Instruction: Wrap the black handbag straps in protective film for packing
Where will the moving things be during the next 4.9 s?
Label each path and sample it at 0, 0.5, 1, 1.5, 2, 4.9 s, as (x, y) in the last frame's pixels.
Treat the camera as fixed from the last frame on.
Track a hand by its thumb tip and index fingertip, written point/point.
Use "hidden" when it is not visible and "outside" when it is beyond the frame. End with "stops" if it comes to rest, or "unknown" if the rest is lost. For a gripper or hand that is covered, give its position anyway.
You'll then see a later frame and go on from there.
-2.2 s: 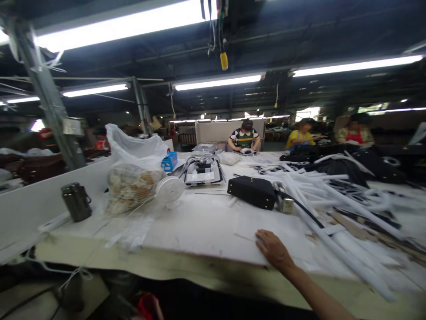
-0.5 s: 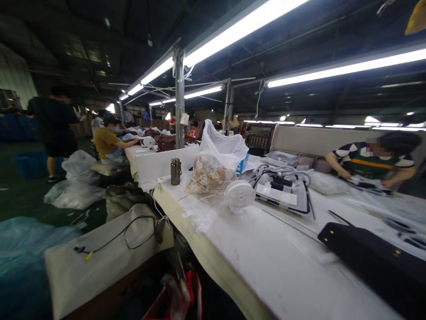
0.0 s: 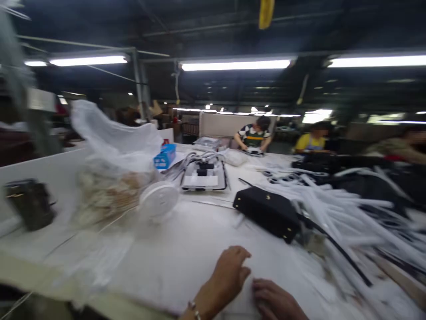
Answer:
black handbag with gold clasp: (268, 212) (262, 211) (274, 188) (259, 172) (227, 240) (252, 269)
long black strap: (303, 218) (303, 218) (303, 218) (303, 218) (303, 218) (312, 231)
left hand: (247, 272)/(253, 261) (245, 273)/(248, 261) (235, 262)/(240, 248) (227, 261)/(227, 244) (224, 298)/(230, 282) (274, 313)/(273, 293)
right hand: (265, 313)/(256, 305) (273, 222)/(272, 211) (286, 192)/(289, 195) (289, 194)/(284, 185) (247, 261)/(240, 245) (315, 225)/(298, 229)

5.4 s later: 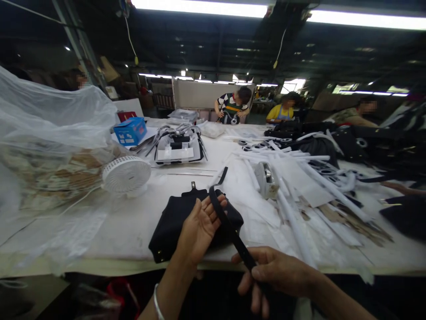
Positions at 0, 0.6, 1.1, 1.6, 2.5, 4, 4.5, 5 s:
black handbag with gold clasp: (190, 224) (190, 224) (190, 224) (192, 213) (209, 225) (234, 234) (240, 234) (243, 236)
long black strap: (232, 231) (212, 251) (176, 250) (189, 235) (174, 224) (237, 202) (232, 222) hidden
left hand: (200, 197)/(215, 194) (147, 196)/(157, 185) (182, 244)/(201, 241) (184, 234)/(191, 242) (174, 229)/(177, 228) (250, 199)/(238, 209) (234, 217)/(226, 227) (235, 217)/(229, 226)
right hand: (256, 275)/(235, 262) (266, 286)/(261, 286) (224, 238)/(214, 232) (203, 222)/(202, 221) (220, 208)/(213, 189) (242, 221)/(241, 211) (242, 224)/(241, 214) (242, 225)/(241, 212)

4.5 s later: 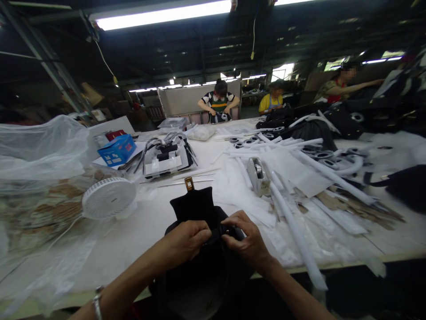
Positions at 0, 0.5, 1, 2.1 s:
left hand: (212, 231)/(205, 243) (215, 230)/(209, 241) (216, 229)/(211, 239) (214, 235)/(215, 229)
right hand: (227, 234)/(223, 225) (226, 236)/(223, 222) (222, 236)/(217, 223) (222, 226)/(219, 227)

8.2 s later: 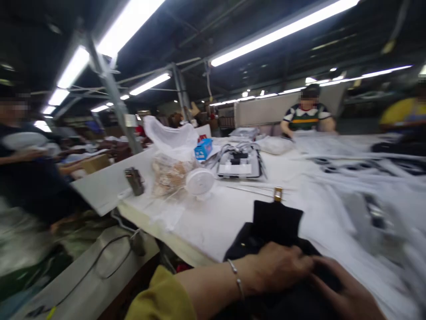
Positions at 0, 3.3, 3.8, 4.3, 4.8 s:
black handbag with gold clasp: (280, 271) hidden hidden (278, 263) (279, 282)

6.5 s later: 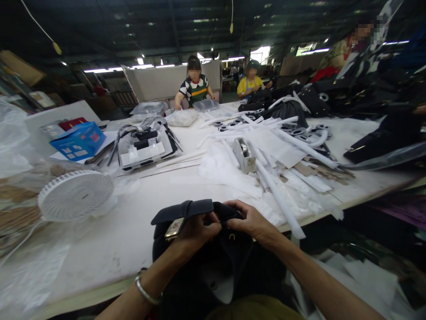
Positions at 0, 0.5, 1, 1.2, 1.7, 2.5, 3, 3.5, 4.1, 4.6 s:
black handbag with gold clasp: (201, 253) (202, 246) (199, 246) (199, 244) (196, 235) (198, 234) (197, 240) (194, 245) (193, 243) (194, 241)
left hand: (220, 226)/(216, 225) (220, 222)/(218, 221) (214, 225)/(218, 223) (214, 226)/(213, 221) (211, 226)/(212, 235) (211, 215)/(215, 212) (216, 217)/(218, 217) (223, 232)/(224, 218) (227, 225)/(225, 215) (222, 219)/(222, 207)
right hand: (228, 224)/(223, 207) (227, 221)/(223, 208) (227, 222)/(224, 209) (225, 224)/(222, 209) (225, 223)/(222, 207) (225, 212)/(225, 195) (228, 218)/(223, 216) (231, 221)/(227, 223) (231, 225)/(231, 227) (228, 217)/(228, 217)

